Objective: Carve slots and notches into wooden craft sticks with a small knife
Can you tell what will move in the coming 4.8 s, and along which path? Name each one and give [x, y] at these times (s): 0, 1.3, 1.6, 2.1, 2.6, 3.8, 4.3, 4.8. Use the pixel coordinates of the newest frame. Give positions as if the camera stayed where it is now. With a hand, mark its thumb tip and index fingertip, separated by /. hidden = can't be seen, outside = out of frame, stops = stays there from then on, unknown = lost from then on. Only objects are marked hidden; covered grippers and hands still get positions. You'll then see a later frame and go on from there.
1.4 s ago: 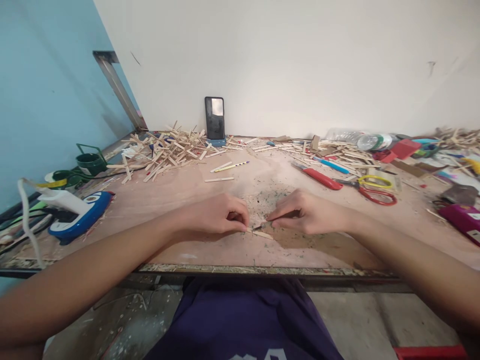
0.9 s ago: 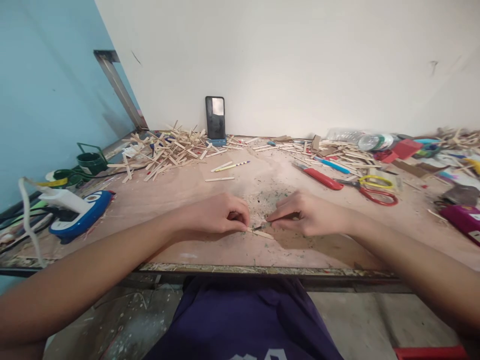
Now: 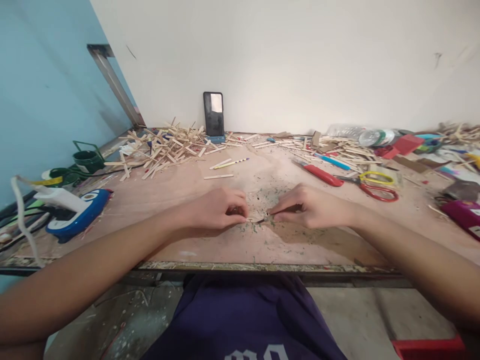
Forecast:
wooden craft stick: [253, 219] [252, 231] [257, 224] stops
right hand: [274, 219]/[270, 224] [273, 212]/[268, 216] [272, 218]/[268, 224] [272, 218]/[267, 227] [265, 218]/[269, 229] [266, 218]/[270, 226] [262, 218]/[280, 231] [261, 219]/[275, 231]

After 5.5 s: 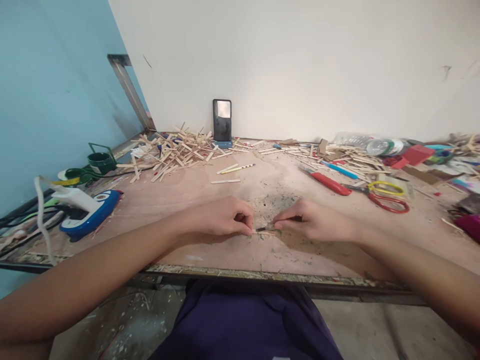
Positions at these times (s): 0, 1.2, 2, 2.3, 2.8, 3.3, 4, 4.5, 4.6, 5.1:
wooden craft stick: [264, 232] [261, 232] [261, 232] [261, 233] [259, 232] [255, 223] [254, 220] [254, 217] [256, 229] [261, 222]
small carving knife with brown handle: hidden [281, 222] [280, 223] [279, 223] [282, 225] [280, 219] [288, 214] [284, 210] [283, 210] [283, 215]
left hand: [253, 235]/[247, 236] [246, 232]/[230, 226] [246, 232]/[229, 225] [245, 232]/[230, 226] [245, 231]/[228, 226] [251, 233]/[240, 232] [244, 208]/[251, 214] [245, 221]/[253, 227] [249, 225]/[257, 231] [246, 214]/[248, 222]

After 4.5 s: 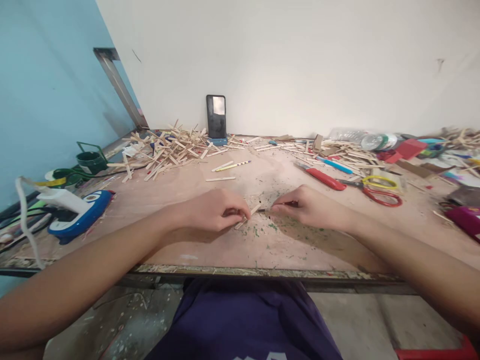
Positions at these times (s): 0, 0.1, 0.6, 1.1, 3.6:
wooden craft stick: [249, 214] [251, 226] [256, 219] stops

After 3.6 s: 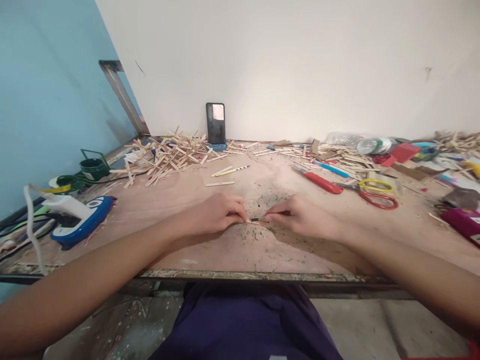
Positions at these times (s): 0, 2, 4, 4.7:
wooden craft stick: [253, 223] [246, 221] stops
left hand: [243, 218]/[246, 226] [227, 221]/[235, 236] [226, 222]/[235, 235] [223, 226]/[223, 237]

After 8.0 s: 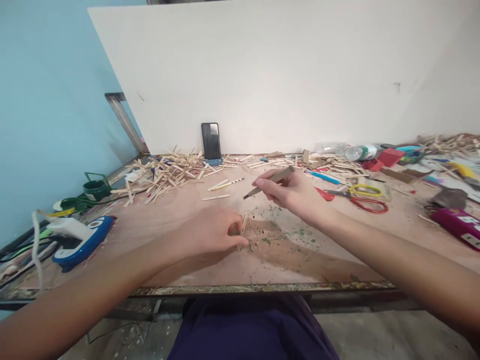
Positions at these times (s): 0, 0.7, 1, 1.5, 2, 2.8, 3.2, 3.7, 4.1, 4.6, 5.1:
wooden craft stick: [243, 229] [241, 214] [253, 224] [243, 226] [243, 228] [242, 227] [246, 227] [252, 234] [259, 232] [246, 219] [243, 218]
small carving knife with brown handle: [270, 181] [269, 191] [268, 193] [266, 199] [265, 202] [263, 205] [264, 205] [271, 199] [272, 199] [273, 198] [267, 200]
left hand: [244, 239]/[232, 238] [235, 205]/[241, 209] [250, 212]/[248, 216] [249, 213]/[247, 217] [247, 214]/[249, 214] [248, 214]/[250, 216] [249, 225]/[261, 212] [256, 256]/[250, 235] [243, 230]/[250, 231] [245, 219]/[244, 225] [248, 203]/[248, 204]
right hand: [254, 181]/[257, 193] [256, 190]/[264, 209] [255, 196]/[267, 211] [253, 203]/[264, 217] [252, 206]/[265, 223] [248, 210]/[259, 221] [248, 209]/[263, 221] [253, 202]/[271, 217] [252, 202]/[271, 216] [253, 200]/[271, 215] [252, 203]/[266, 217]

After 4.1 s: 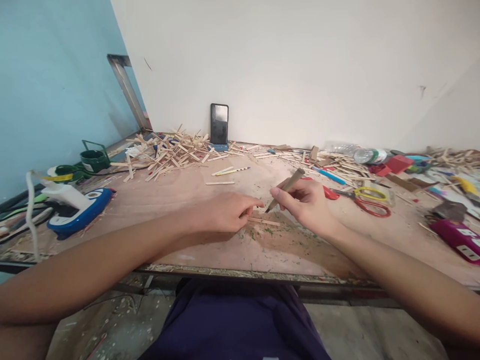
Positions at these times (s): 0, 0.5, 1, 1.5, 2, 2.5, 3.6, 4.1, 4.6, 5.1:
wooden craft stick: [263, 222] [251, 208] [251, 206] [248, 208] stops
small carving knife with brown handle: [285, 190] [285, 189] [279, 190] [278, 190] stops
left hand: [247, 218]/[254, 220] [251, 207]/[248, 214] [258, 191]/[256, 193] [257, 194]/[259, 198] stops
right hand: [265, 190]/[279, 207] [266, 188]/[280, 206] [264, 191]/[274, 208] [266, 193]/[266, 201] [262, 195]/[266, 204] [261, 196]/[265, 205] [259, 200]/[264, 208] [260, 197]/[263, 205] [261, 198]/[263, 204] [260, 196]/[266, 207]

